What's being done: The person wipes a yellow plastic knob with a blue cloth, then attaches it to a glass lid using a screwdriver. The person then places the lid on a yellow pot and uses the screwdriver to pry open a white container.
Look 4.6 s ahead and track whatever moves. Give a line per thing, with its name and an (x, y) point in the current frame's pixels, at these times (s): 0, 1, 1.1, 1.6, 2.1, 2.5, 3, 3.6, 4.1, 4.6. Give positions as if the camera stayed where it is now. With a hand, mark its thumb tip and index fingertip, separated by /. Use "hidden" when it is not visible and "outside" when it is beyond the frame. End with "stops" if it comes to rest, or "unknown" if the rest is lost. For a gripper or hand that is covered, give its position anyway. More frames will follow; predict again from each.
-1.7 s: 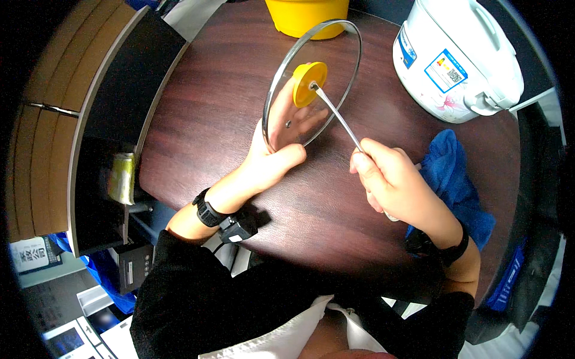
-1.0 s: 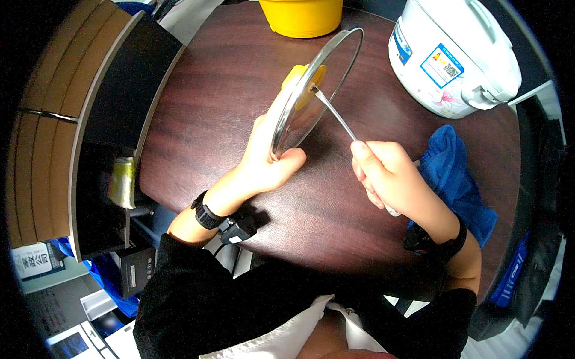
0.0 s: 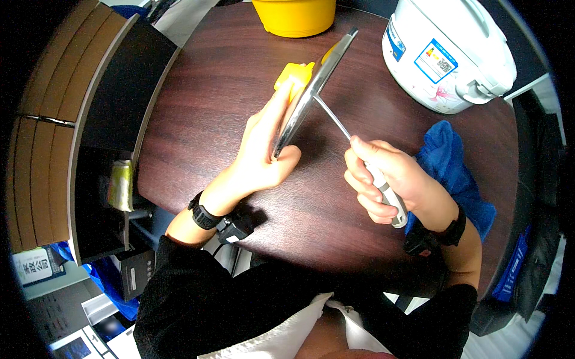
glass lid with yellow knob: (313, 92) (286, 82) (286, 83) (262, 42) outside outside stops
screwdriver with grey and white handle: (358, 151) (389, 100) (392, 99) (382, 110) (380, 110) (376, 111) (360, 111) stops
left hand: (283, 148)/(291, 77) (271, 120)/(287, 66) (269, 116)/(287, 68) (241, 61)/(257, 31) outside outside outside outside outside outside
right hand: (355, 134)/(370, 179) (384, 98)/(386, 114) (384, 99)/(385, 110) (374, 114)/(380, 106) (369, 110)/(377, 108) (369, 109)/(375, 109) (371, 112)/(376, 109) (372, 112)/(377, 111) stops

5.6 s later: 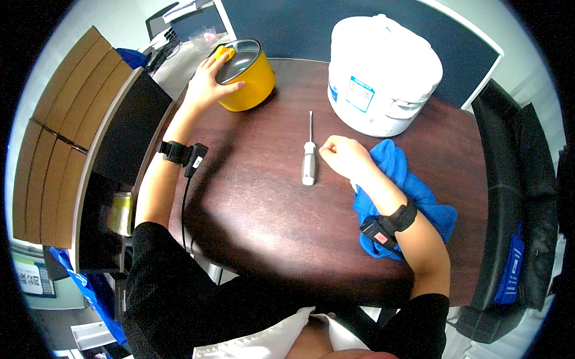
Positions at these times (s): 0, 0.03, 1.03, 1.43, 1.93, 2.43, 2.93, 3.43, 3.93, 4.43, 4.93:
glass lid with yellow knob: (234, 59) (232, 60) (200, 77) (197, 83) stops
screwdriver with grey and white handle: (310, 148) (310, 148) (310, 148) (310, 148) (320, 173) (413, 214) (396, 243) (379, 228) (372, 230) (372, 244) (374, 252)
yellow pot: (245, 82) (244, 83) (214, 97) (208, 100) stops
white rice cooker: (383, 74) (383, 74) (383, 74) (383, 74) (385, 77) (375, 81) (331, 103) (328, 106) (329, 108) (328, 110) (331, 112)
blue cloth: (408, 191) (408, 191) (408, 191) (408, 191) (408, 191) (467, 228) (462, 236) stops
left hand: (240, 85)/(230, 53) (239, 86)/(228, 53) (218, 97)/(205, 72) (314, 89)/(302, 59) (405, 107)/(427, 60) (394, 110)/(413, 71) (345, 152)/(375, 92) (336, 155)/(373, 103) (339, 154)/(370, 106) (348, 166)/(384, 118) (347, 185)/(385, 126)
right hand: (323, 150)/(328, 151) (322, 151)/(328, 152) (316, 159)/(325, 159) (294, 168)/(320, 170) (320, 192)/(334, 192) (418, 231)/(423, 229) (401, 257)/(391, 262) (379, 245)/(373, 252) (367, 248)/(366, 254) (364, 262)/(364, 269) (382, 263)/(365, 272)

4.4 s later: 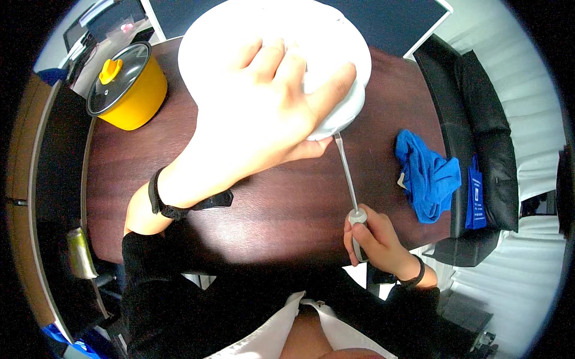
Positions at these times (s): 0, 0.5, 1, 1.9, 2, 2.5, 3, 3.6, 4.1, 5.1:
screwdriver with grey and white handle: (355, 205) (360, 213) (353, 215) (370, 205) (365, 208) (398, 191) (364, 206) (386, 202) (366, 200) (363, 205)
white rice cooker: (274, 72) (282, 74) (283, 74) (283, 79) (283, 80) (281, 80) (282, 83) (281, 81) stops
left hand: (314, 128)/(355, 72) (318, 149)/(359, 79) (317, 153)/(349, 76) (319, 147)/(351, 72) (321, 147)/(353, 76) (319, 146)/(351, 73) (318, 145)/(355, 75) (316, 146)/(353, 73) (312, 142)/(349, 68) (312, 142)/(346, 67)
right hand: (349, 225)/(349, 231) (370, 222)/(352, 234) (362, 228)/(342, 236) (376, 221)/(368, 224) (370, 221)/(357, 229) (396, 209)/(414, 191) (364, 223)/(363, 227) (384, 219)/(392, 212) (362, 216)/(364, 220) (371, 211)/(358, 231)

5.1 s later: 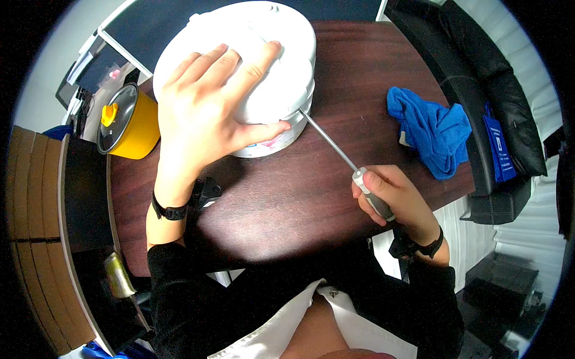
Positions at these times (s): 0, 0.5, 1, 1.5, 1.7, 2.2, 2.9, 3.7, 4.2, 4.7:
screwdriver with grey and white handle: (354, 169) (339, 183) (371, 144) (360, 163) (355, 162) (385, 135) (355, 165) stops
right hand: (363, 172)/(359, 198) (350, 180)/(335, 216) (371, 161)/(386, 142) (370, 168)/(367, 189) (358, 175)/(362, 185) (389, 153)/(406, 128) (360, 175)/(361, 184) stops

